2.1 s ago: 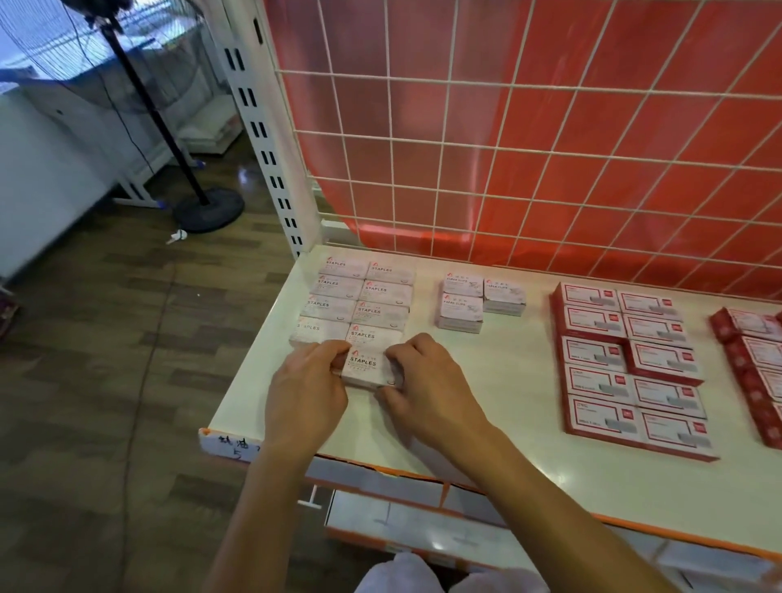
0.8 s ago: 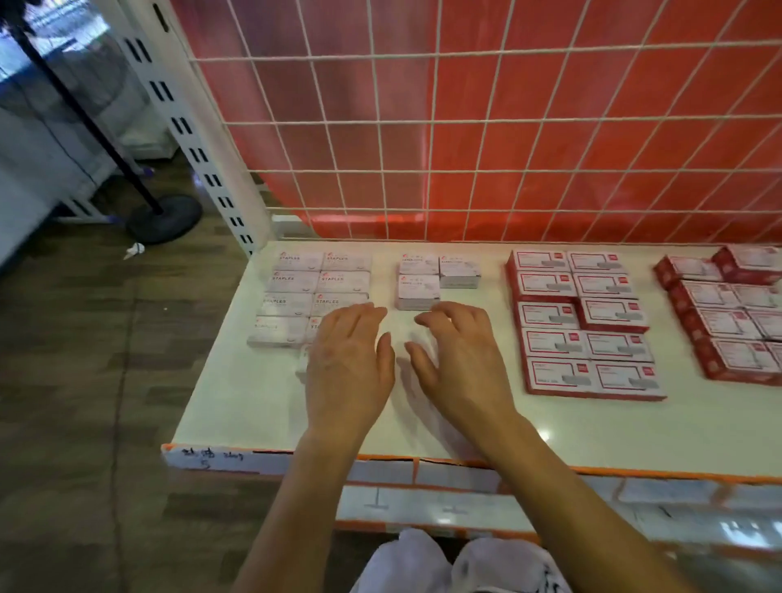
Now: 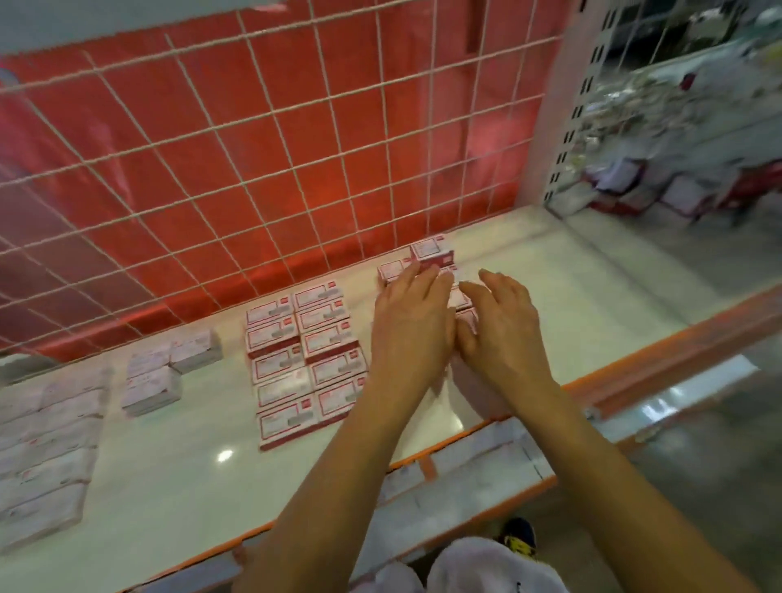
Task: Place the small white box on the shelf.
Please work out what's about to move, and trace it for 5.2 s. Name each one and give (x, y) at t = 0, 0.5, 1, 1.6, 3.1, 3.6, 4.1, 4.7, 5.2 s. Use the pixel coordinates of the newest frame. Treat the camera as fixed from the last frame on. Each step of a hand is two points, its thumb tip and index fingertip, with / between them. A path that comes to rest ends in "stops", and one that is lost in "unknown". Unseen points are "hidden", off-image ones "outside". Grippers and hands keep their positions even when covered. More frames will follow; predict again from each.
white staples box: hidden (610, 188) (600, 182) (602, 196) (341, 321) (278, 388) (284, 399) (281, 398) (288, 396)
flat red and white box: hidden (646, 189) (631, 193) (632, 209) (386, 309) (322, 348) (353, 328) (329, 374) (340, 367)
left hand: (443, 316)/(443, 278) (601, 239)/(594, 202) (597, 207)/(595, 191) (593, 216)/(588, 206) (350, 335)/(347, 279) (290, 393)/(300, 341) (299, 400)/(300, 345) (300, 402)/(292, 345) (305, 399)/(293, 343)
right hand: (464, 322)/(469, 291) (623, 258)/(630, 227) (633, 208)/(642, 193) (632, 216)/(634, 194) (402, 292)/(391, 312) (324, 341)/(320, 313) (337, 357)/(341, 295) (332, 381)/(304, 353) (349, 370)/(347, 352)

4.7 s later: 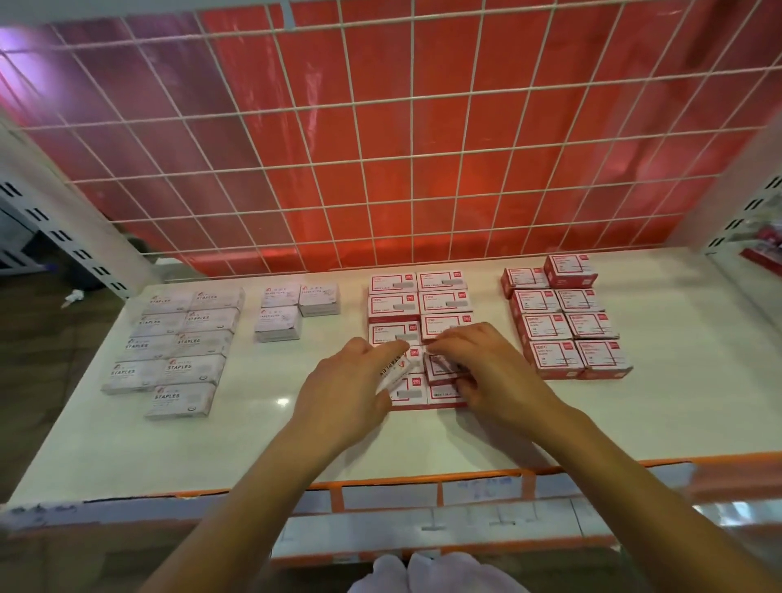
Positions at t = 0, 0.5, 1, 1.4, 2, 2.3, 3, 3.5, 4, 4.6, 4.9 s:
white staples box: (393, 373) (399, 373) (399, 369) (372, 360) (280, 365) (230, 372) (167, 385) (116, 426) (104, 427) (112, 407) (111, 407)
left hand: (404, 381)/(409, 325) (410, 380)/(411, 324) (409, 385)/(400, 324) (374, 376)/(375, 320) (262, 389)/(262, 336) (218, 376)/(224, 354) (154, 409)/(157, 367) (117, 414)/(130, 396) (81, 421)/(86, 430) (115, 417)/(102, 385) (114, 414)/(105, 374)
right hand: (443, 371)/(421, 336) (458, 365)/(457, 347) (458, 362)/(461, 342) (392, 368)/(381, 323) (307, 371)/(298, 328) (265, 380)/(247, 372) (202, 399)/(194, 355) (147, 403)/(141, 395) (178, 409)/(165, 400) (188, 411)/(192, 387) (190, 410)/(196, 383)

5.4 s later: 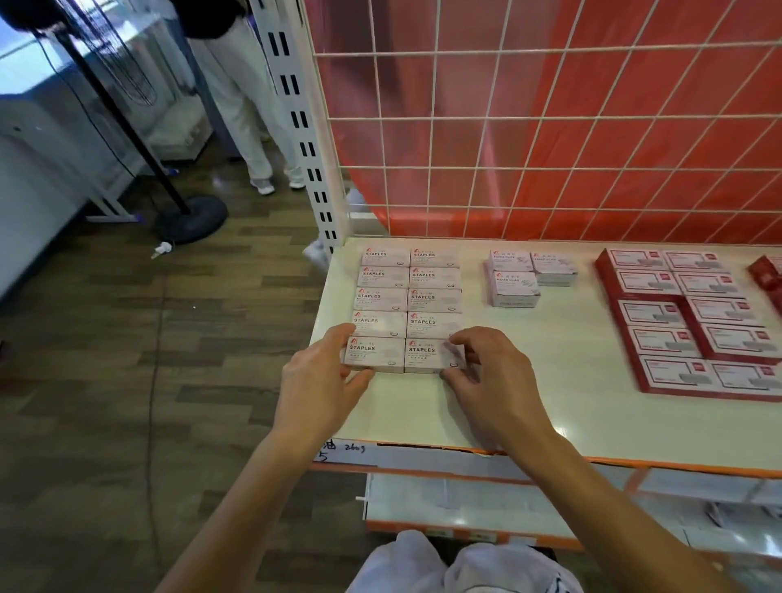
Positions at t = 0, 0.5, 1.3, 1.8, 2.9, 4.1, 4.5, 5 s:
white staples box: (375, 352) (410, 358) stops
left hand: (377, 365)/(356, 320) (430, 348)/(416, 314) outside outside outside outside outside outside
right hand: (445, 366)/(447, 341) (480, 359)/(485, 334) outside outside outside outside outside outside

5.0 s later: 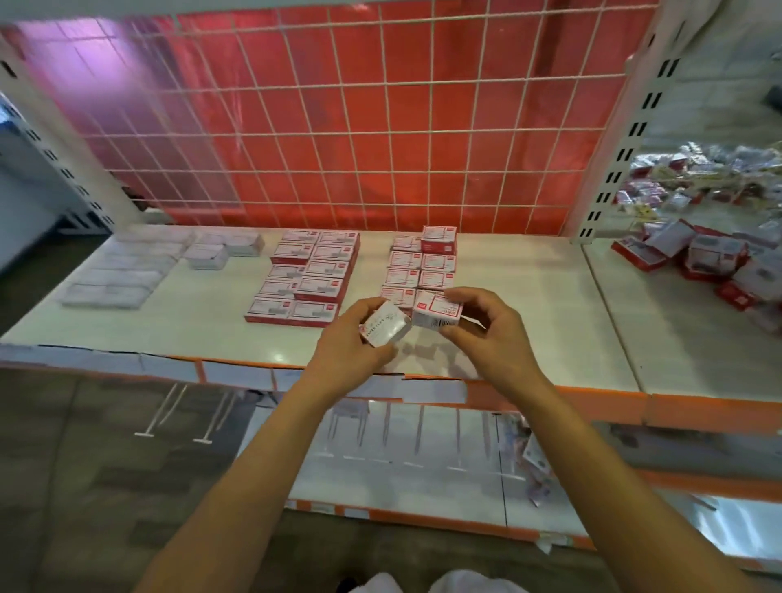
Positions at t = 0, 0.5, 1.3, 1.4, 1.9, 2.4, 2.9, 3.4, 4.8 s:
small white box: (385, 325) (270, 332) (321, 294) (329, 291) (363, 271) (369, 260) (378, 243) (374, 243) (219, 251)
small red and white box: (436, 311) (318, 318) (351, 286) (356, 281) (403, 256) (409, 218) (406, 233) stops
left hand: (396, 345)/(391, 300) (290, 350)/(285, 310) (348, 314)/(350, 280) (353, 315)/(357, 278) (374, 295)/(383, 260) (381, 279)/(386, 248) (388, 262)/(387, 230) (376, 263)/(375, 233) (210, 263)/(211, 230)
right hand: (440, 328)/(444, 292) (335, 300)/(327, 305) (359, 294)/(357, 266) (367, 290)/(363, 261) (399, 270)/(414, 239) (405, 227)/(417, 199) (400, 240)/(411, 224) (409, 246)/(414, 215) (228, 259)/(238, 236)

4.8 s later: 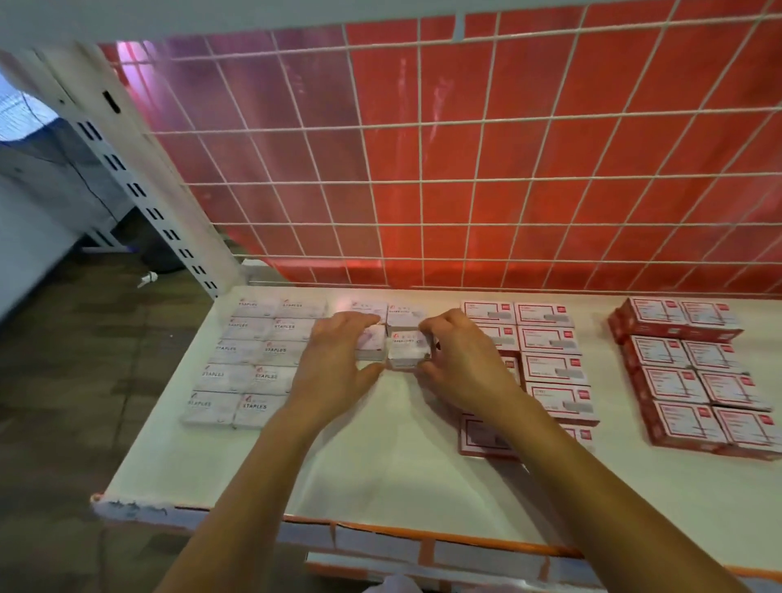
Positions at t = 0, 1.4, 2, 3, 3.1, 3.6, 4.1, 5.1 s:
left hand: (382, 358)/(376, 310) (392, 359)/(391, 293) (391, 360)/(391, 293) (781, 450)/(781, 385) outside outside outside outside
right hand: (411, 356)/(414, 317) (413, 347)/(415, 324) (408, 350)/(415, 318) outside outside outside outside outside

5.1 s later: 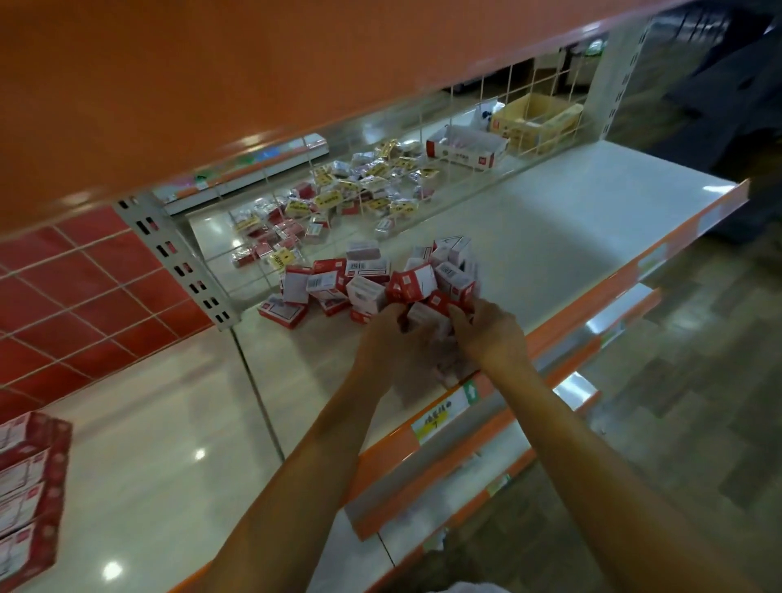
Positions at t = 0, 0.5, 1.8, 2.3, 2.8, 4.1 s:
small white box: (426, 320) (419, 349) (46, 586) outside outside outside
small red and white box: (446, 306) (439, 323) (111, 536) outside outside outside
left hand: (435, 323)/(424, 324) (398, 341)/(411, 337) outside/(23, 568) outside outside outside
right hand: (451, 303)/(467, 312) (433, 337)/(442, 304) (113, 494)/(119, 528) outside outside outside/(22, 438)

